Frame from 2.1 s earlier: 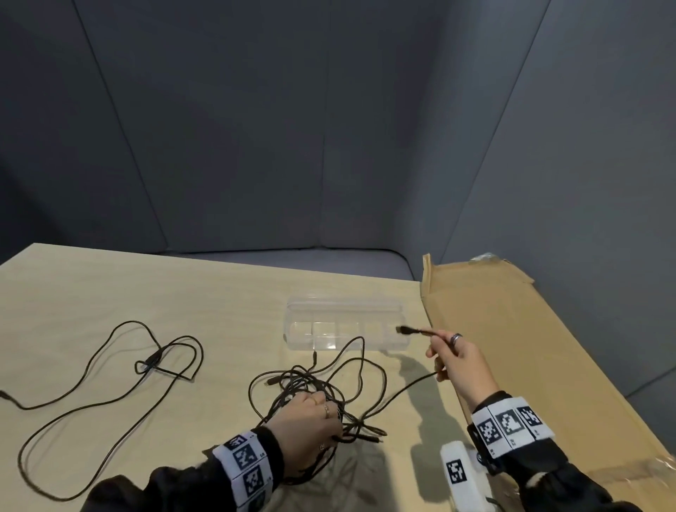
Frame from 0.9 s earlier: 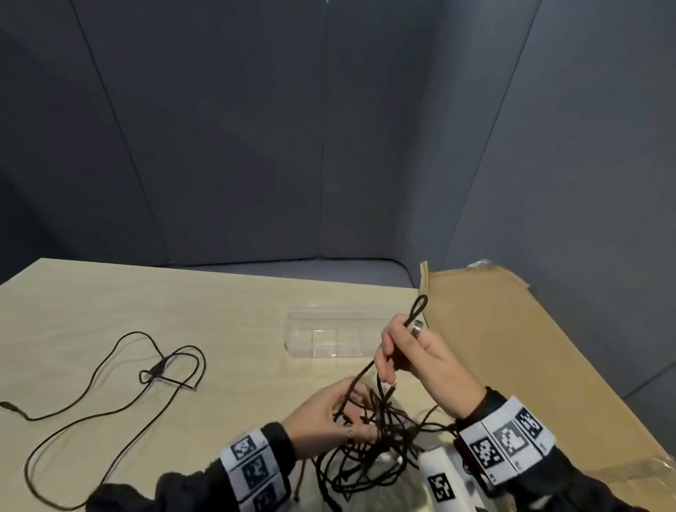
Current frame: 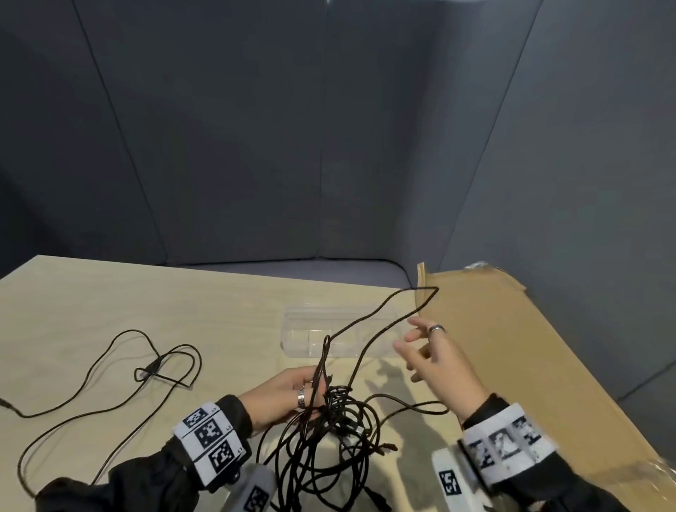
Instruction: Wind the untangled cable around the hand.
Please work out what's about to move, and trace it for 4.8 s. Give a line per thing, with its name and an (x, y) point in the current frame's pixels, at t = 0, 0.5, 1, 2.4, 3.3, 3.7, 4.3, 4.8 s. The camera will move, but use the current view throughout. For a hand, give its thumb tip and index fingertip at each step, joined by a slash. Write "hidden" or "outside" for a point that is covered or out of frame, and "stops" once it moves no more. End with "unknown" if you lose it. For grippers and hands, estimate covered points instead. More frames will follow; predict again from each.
tangled bundle of black cables: (336, 428) (327, 425) (304, 421) (300, 438) (310, 407) (304, 400) (308, 399) (307, 394)
left hand: (328, 403)/(321, 395) (311, 397)/(314, 384) (286, 384)/(289, 376) (309, 426)/(308, 395) (305, 391)/(316, 388) (293, 376)/(306, 387) (289, 374)/(299, 386) (303, 375)/(312, 378)
right hand: (393, 342)/(403, 315) (365, 378)/(350, 379) (418, 340)/(409, 352) (322, 395)/(329, 398) (363, 340)/(369, 336) (332, 443)/(338, 439) (363, 395)/(356, 385) (335, 411)/(324, 400)

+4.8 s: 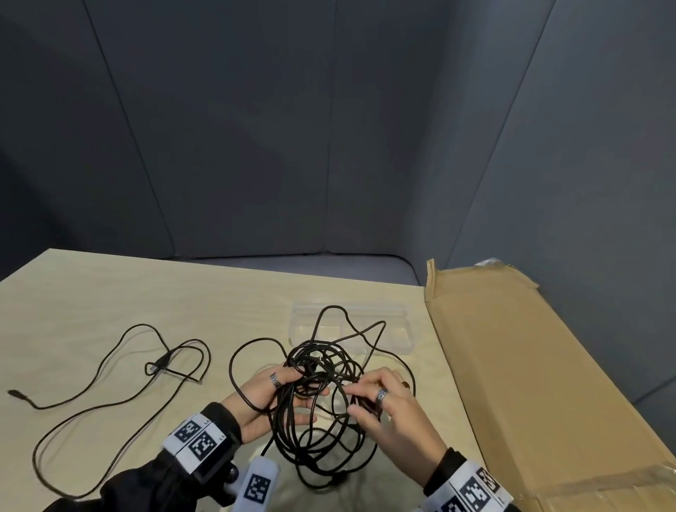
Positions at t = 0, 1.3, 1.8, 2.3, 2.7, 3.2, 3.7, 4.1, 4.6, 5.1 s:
tangled bundle of black cables: (317, 393) (307, 389) (304, 386) (307, 387) (303, 380) (309, 387) (296, 381) (285, 388) (291, 391) (308, 389)
left hand: (313, 373)/(322, 376) (293, 362)/(299, 373) (289, 359)/(290, 372) (305, 406)/(307, 378) (311, 385)/(308, 373) (300, 386)/(294, 383) (285, 366)/(278, 367) (273, 374)/(269, 377) (288, 374)/(277, 378) (306, 382)/(294, 379)
right hand: (346, 410)/(334, 399) (371, 374)/(365, 379) (393, 359)/(389, 369) (360, 364)/(362, 378) (312, 401)/(323, 391) (361, 368)/(364, 369) (398, 356)/(403, 350) (440, 334)/(434, 344) (505, 306)/(477, 297) (327, 389)/(335, 354)

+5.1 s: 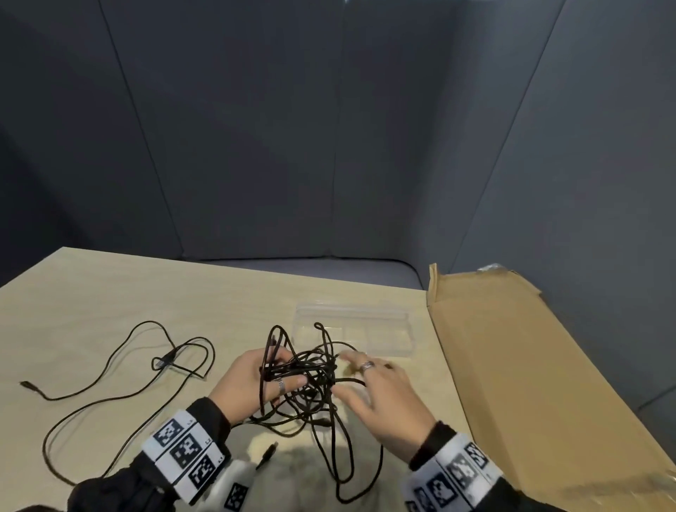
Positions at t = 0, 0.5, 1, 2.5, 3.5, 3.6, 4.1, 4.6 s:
tangled bundle of black cables: (308, 385) (309, 405) (336, 420) (318, 413) (303, 408) (296, 404) (319, 393) (325, 391)
left hand: (307, 379)/(295, 375) (278, 389)/(271, 383) (340, 402)/(335, 388) (308, 344)/(305, 343) (288, 334)/(290, 351) (293, 339)/(301, 346) (228, 328)/(201, 346) (211, 303)/(218, 314)
right hand: (327, 384)/(336, 352) (341, 385)/(346, 397) (344, 374)/(345, 390) (334, 365)/(321, 363) (323, 391)/(330, 384) (308, 397)/(320, 374) (360, 359)/(366, 366) (381, 359)/(379, 338)

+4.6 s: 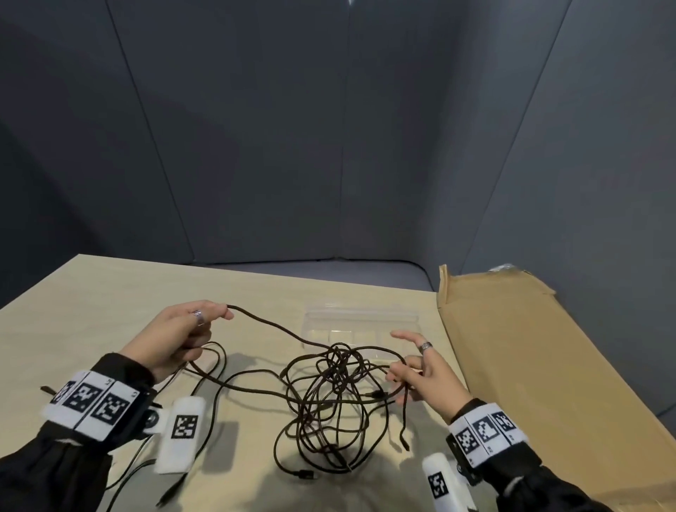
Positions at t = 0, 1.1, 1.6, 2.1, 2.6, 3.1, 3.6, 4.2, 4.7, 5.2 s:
tangled bundle of black cables: (336, 396) (333, 439) (320, 416) (276, 388) (270, 381) (297, 385) (311, 391) (321, 379) (302, 390) (281, 377)
left hand: (222, 309)/(229, 320) (331, 440)/(326, 408) (299, 408)/(315, 381) (247, 364)/(271, 341) (243, 356)/(261, 330) (280, 356)/(294, 325) (299, 358)/(314, 334) (315, 344)/(309, 308) (284, 351)/(277, 324) (243, 338)/(246, 318)
right hand: (392, 363)/(390, 342) (370, 440)/(364, 428) (361, 366)/(368, 372) (448, 354)/(480, 360) (470, 383)/(486, 377) (332, 347)/(322, 338) (329, 338)/(319, 336) (361, 351)/(359, 364) (374, 380)/(407, 406) (462, 340)/(458, 373)

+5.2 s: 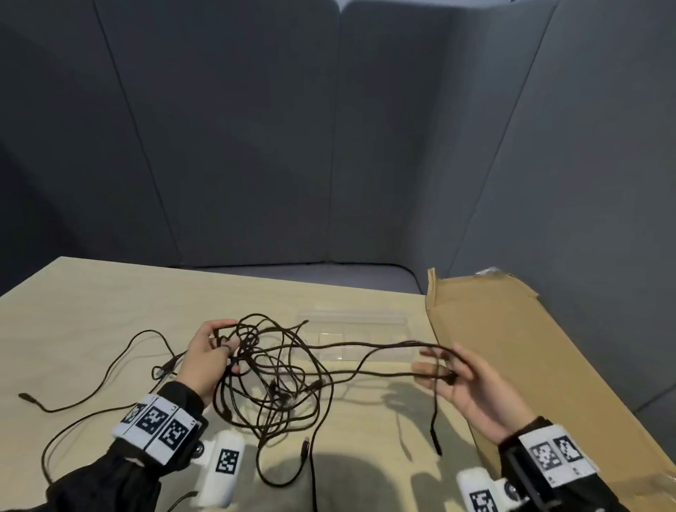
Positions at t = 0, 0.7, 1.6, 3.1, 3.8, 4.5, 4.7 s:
tangled bundle of black cables: (271, 380) (269, 381) (256, 380) (279, 374) (266, 379) (274, 391) (272, 397)
left hand: (233, 341)/(236, 321) (243, 347)/(252, 327) (223, 339)/(226, 323) (263, 332)/(266, 319) (251, 331)/(251, 313) (273, 356)/(266, 321) (271, 362)/(266, 327)
right hand: (450, 341)/(446, 373) (428, 360)/(434, 358) (528, 340)/(529, 363) (291, 449)/(290, 377) (392, 392)/(387, 385) (300, 398)/(305, 369) (331, 366)/(322, 355)

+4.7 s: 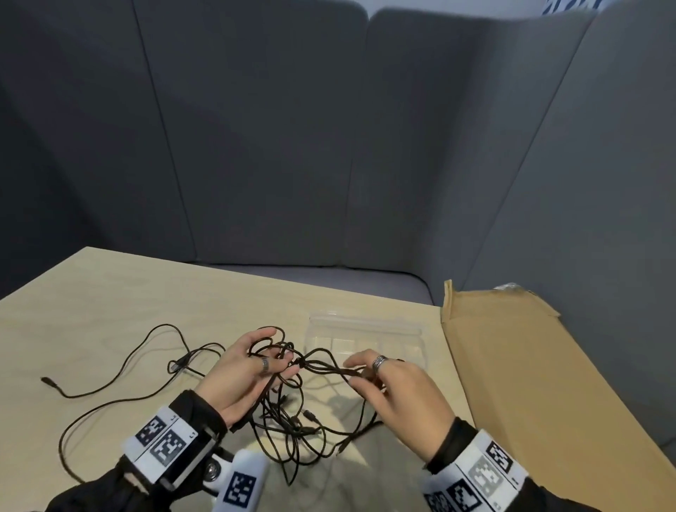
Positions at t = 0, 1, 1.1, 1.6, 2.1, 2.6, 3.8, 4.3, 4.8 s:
tangled bundle of black cables: (287, 401) (312, 455) (313, 452) (315, 449) (294, 450) (307, 444) (301, 446) (286, 451) (303, 437)
left hand: (286, 365)/(284, 330) (325, 404)/(316, 413) (318, 387)/(317, 406) (351, 388)/(349, 396) (298, 393)/(295, 415) (341, 356)/(340, 364) (326, 411)/(323, 369) (270, 401)/(272, 412) (312, 356)/(315, 373)
right hand: (348, 375)/(340, 363) (594, 249)/(596, 262) (586, 266)/(588, 278) (357, 386)/(366, 391) (583, 246)/(561, 257) (355, 339)/(361, 359) (387, 324)/(396, 357) (458, 380)/(461, 395) (314, 390)/(313, 388)

